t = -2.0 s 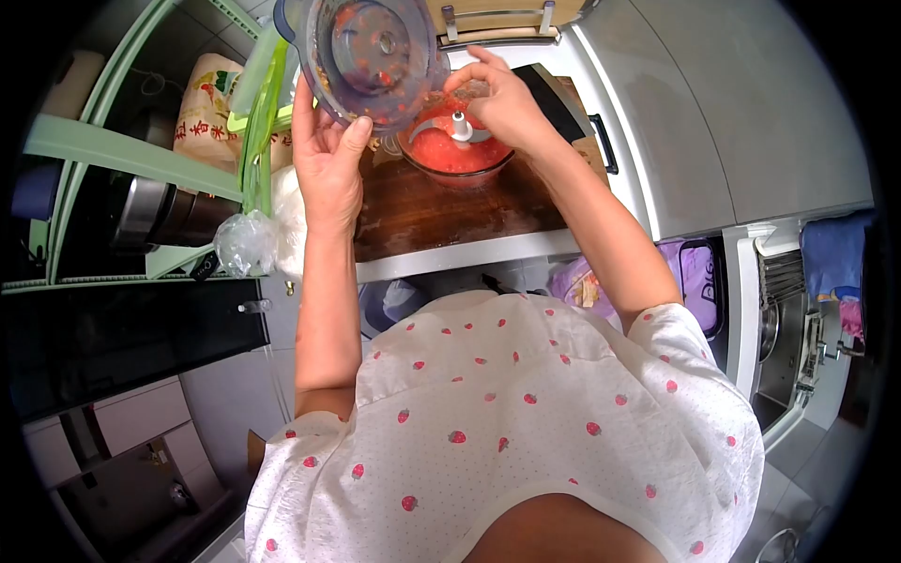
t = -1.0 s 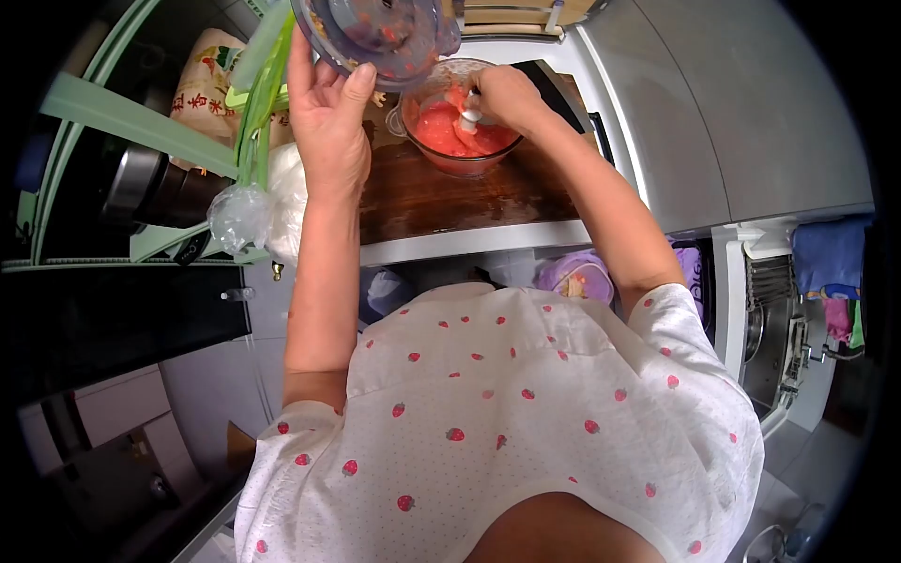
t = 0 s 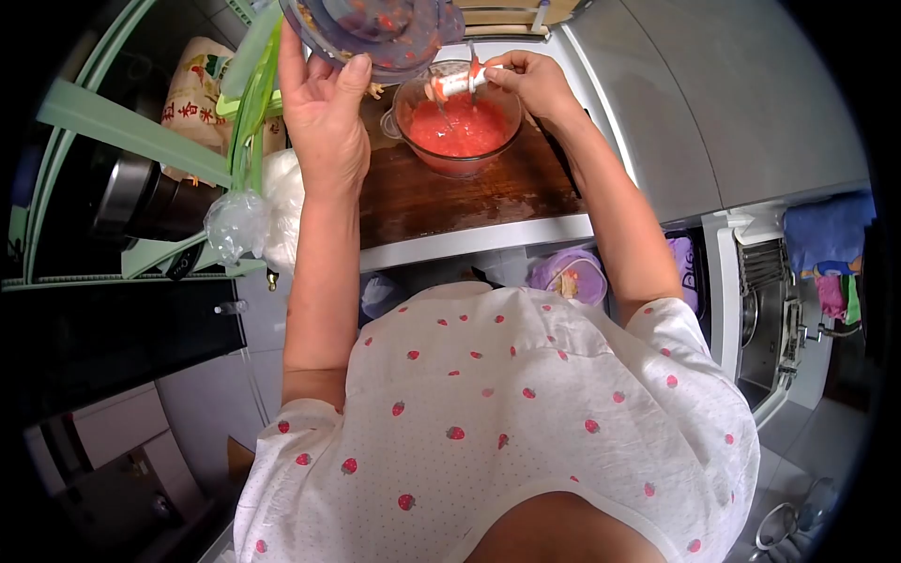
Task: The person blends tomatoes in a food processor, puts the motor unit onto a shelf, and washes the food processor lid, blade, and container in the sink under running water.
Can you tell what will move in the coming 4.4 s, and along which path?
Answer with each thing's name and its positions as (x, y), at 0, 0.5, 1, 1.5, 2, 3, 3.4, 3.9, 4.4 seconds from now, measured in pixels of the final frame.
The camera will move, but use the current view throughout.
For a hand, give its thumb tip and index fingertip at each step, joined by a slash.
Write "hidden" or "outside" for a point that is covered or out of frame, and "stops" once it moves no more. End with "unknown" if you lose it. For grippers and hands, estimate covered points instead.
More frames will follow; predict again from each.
translucent gray food processor lid: (366, 23) (361, 15) (318, 49) (300, 82) (312, 96) (701, 385) (732, 391) (751, 353) (768, 326)
food processor blade with white shaft: (458, 83) (459, 81) (462, 86) (457, 86) (463, 57) (754, 397) (766, 400) (780, 354) (771, 317)
left hand: (363, 60)/(297, 20) (364, 59)/(293, 16) (323, 102)/(269, 63) (307, 135)/(253, 97) (312, 145)/(268, 102) (694, 381)/(707, 338) (728, 391)/(741, 368) (749, 350)/(758, 334) (762, 328)/(765, 311)
right hand: (485, 76)/(484, 75) (483, 79)/(487, 78) (483, 81)/(490, 77) (480, 91)/(491, 83) (496, 52)/(509, 44) (747, 384)/(754, 376) (762, 395)/(766, 391) (774, 356)/(776, 358) (782, 356)/(783, 354)

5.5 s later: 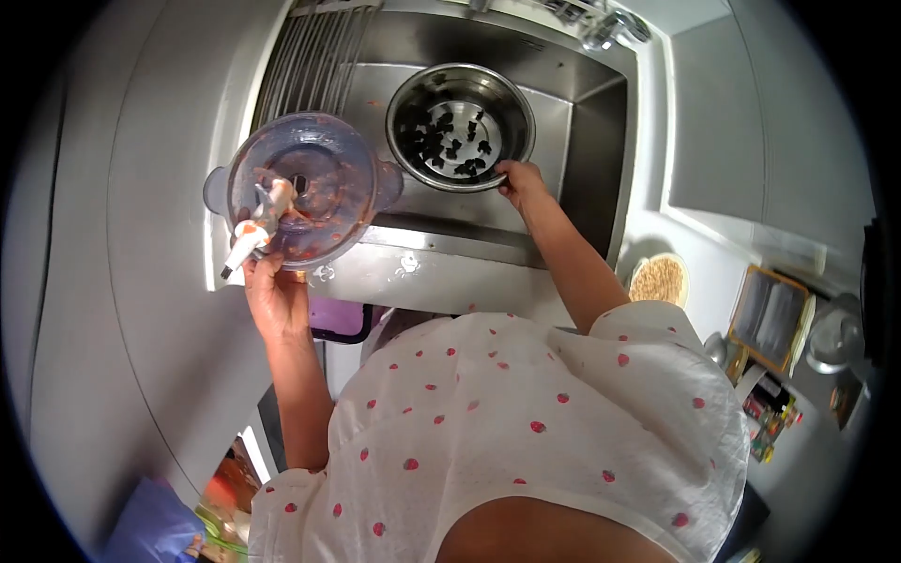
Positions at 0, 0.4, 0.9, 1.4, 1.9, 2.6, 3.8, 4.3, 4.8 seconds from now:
translucent gray food processor lid: (303, 189) (308, 192) (369, 277) (573, 312) (588, 335) (443, 302) (227, 172) (235, 155) (232, 143)
food processor blade with white shaft: (262, 225) (259, 221) (290, 297) (514, 318) (534, 343) (367, 308) (214, 182) (220, 162) (215, 155)
steel bowl with dark soaking pieces: (460, 127) (539, 162) (617, 354) (705, 381) (709, 336) (683, 303) hidden hidden hidden
metal faucet lever: hidden hidden hidden hidden hidden hidden (124, 76) (164, 51) (172, 46)
left hand: (279, 257)/(253, 219) (276, 257)/(252, 214) (304, 349)/(280, 272) (496, 367)/(504, 295) (515, 389)/(528, 320) (355, 358)/(343, 294) (217, 212)/(212, 188) (224, 188)/(218, 169) (221, 182)/(215, 161)
right hand: (497, 166)/(500, 166) (566, 221)/(568, 228) (612, 402)/(610, 401) (679, 421)/(676, 423) (682, 376)/(680, 377) (668, 355)/(648, 357) (137, 71)/(126, 62) (164, 47)/(164, 38) (177, 44)/(181, 37)

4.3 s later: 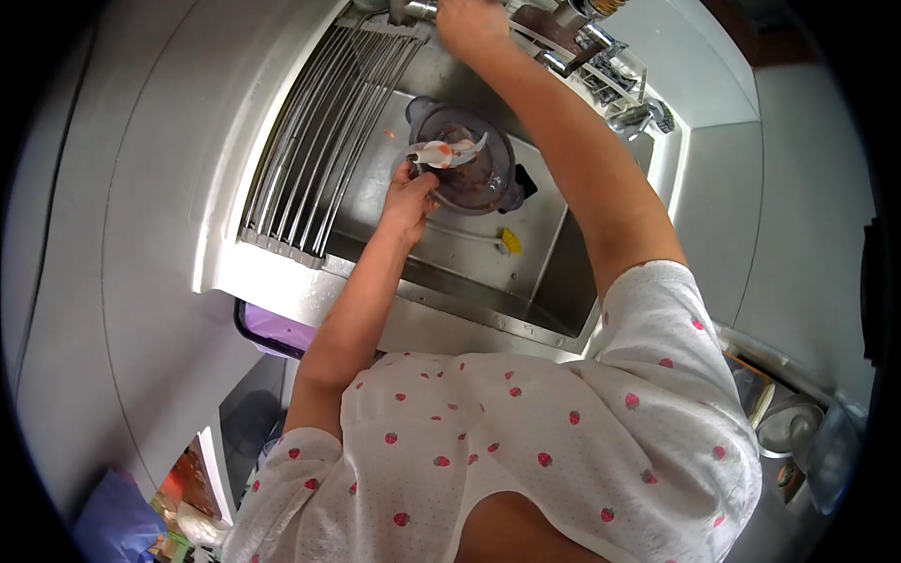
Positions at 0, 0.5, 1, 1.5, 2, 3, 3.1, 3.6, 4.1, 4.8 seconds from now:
translucent gray food processor lid: (463, 159) (462, 147) (465, 148) (480, 190) (464, 171) (446, 176) (449, 176) (453, 174) (450, 170) (490, 173)
food processor blade with white shaft: (442, 153) (436, 143) (439, 143) (442, 148) (475, 145) (494, 129) (500, 131) (510, 126) (514, 135) (577, 162)
left hand: (435, 179)/(431, 157) (432, 171)/(427, 147) (436, 170)/(432, 145) (450, 175)/(443, 153) (444, 184)/(431, 158) (438, 175)/(416, 163) (441, 173)/(417, 160) (447, 168)/(422, 155) (455, 167)/(426, 153) (513, 123)/(476, 87)
right hand: (443, 7)/outside (450, 15)/(451, 11) (463, 21)/(464, 14) (452, 145)/(436, 127) (475, 131)/(480, 123) (513, 104)/(514, 117) (521, 112)/(522, 126) (529, 116)/(528, 126) (533, 133)/(531, 141) (609, 153)/(601, 164)

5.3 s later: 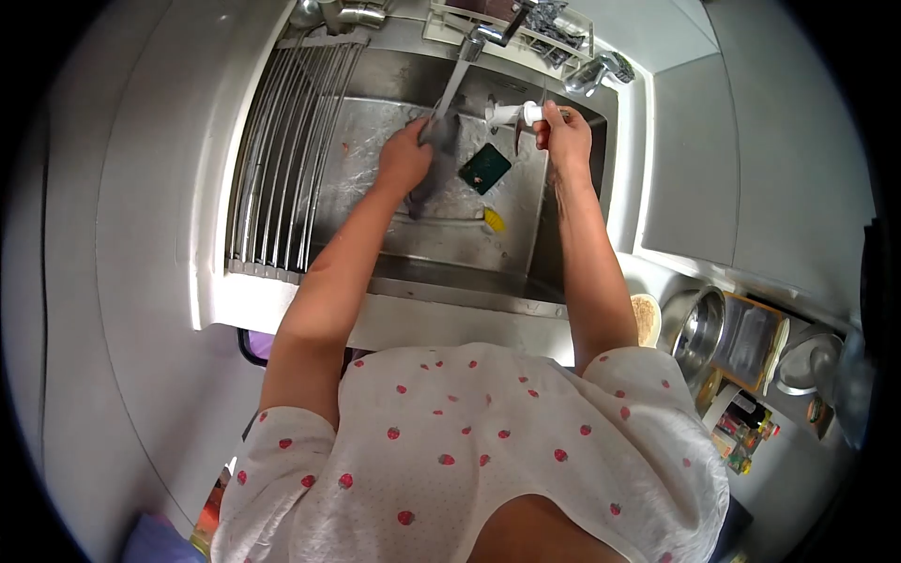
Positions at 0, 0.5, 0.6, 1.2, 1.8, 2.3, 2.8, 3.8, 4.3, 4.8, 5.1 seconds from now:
translucent gray food processor lid: (438, 159) (428, 157) (426, 156) (428, 130) (404, 179) (371, 179) (389, 171) (426, 159) (421, 137) (414, 124) (410, 117)
food processor blade with white shaft: (515, 114) (486, 104) (487, 106) (473, 106) (452, 126) (452, 143) (435, 161) hidden hidden hidden hidden
left hand: (418, 140)/(411, 113) (382, 149)/(379, 158) (387, 152)/(385, 157) (426, 151)/(415, 124) (406, 159)/(382, 150) (371, 165)/(345, 154) (376, 160)/(366, 150) (419, 187)/(401, 168) (425, 157)/(407, 133) (414, 146)/(398, 122) (412, 138)/(395, 115)
right hand: (546, 103)/(541, 113) (518, 96)/(512, 105) (516, 97)/(512, 105) (489, 100)/(493, 103) (482, 123)/(474, 131) (466, 135)/(470, 138) (444, 151)/(450, 145) (462, 163)/(467, 160) (423, 63)/(414, 66) outside outside

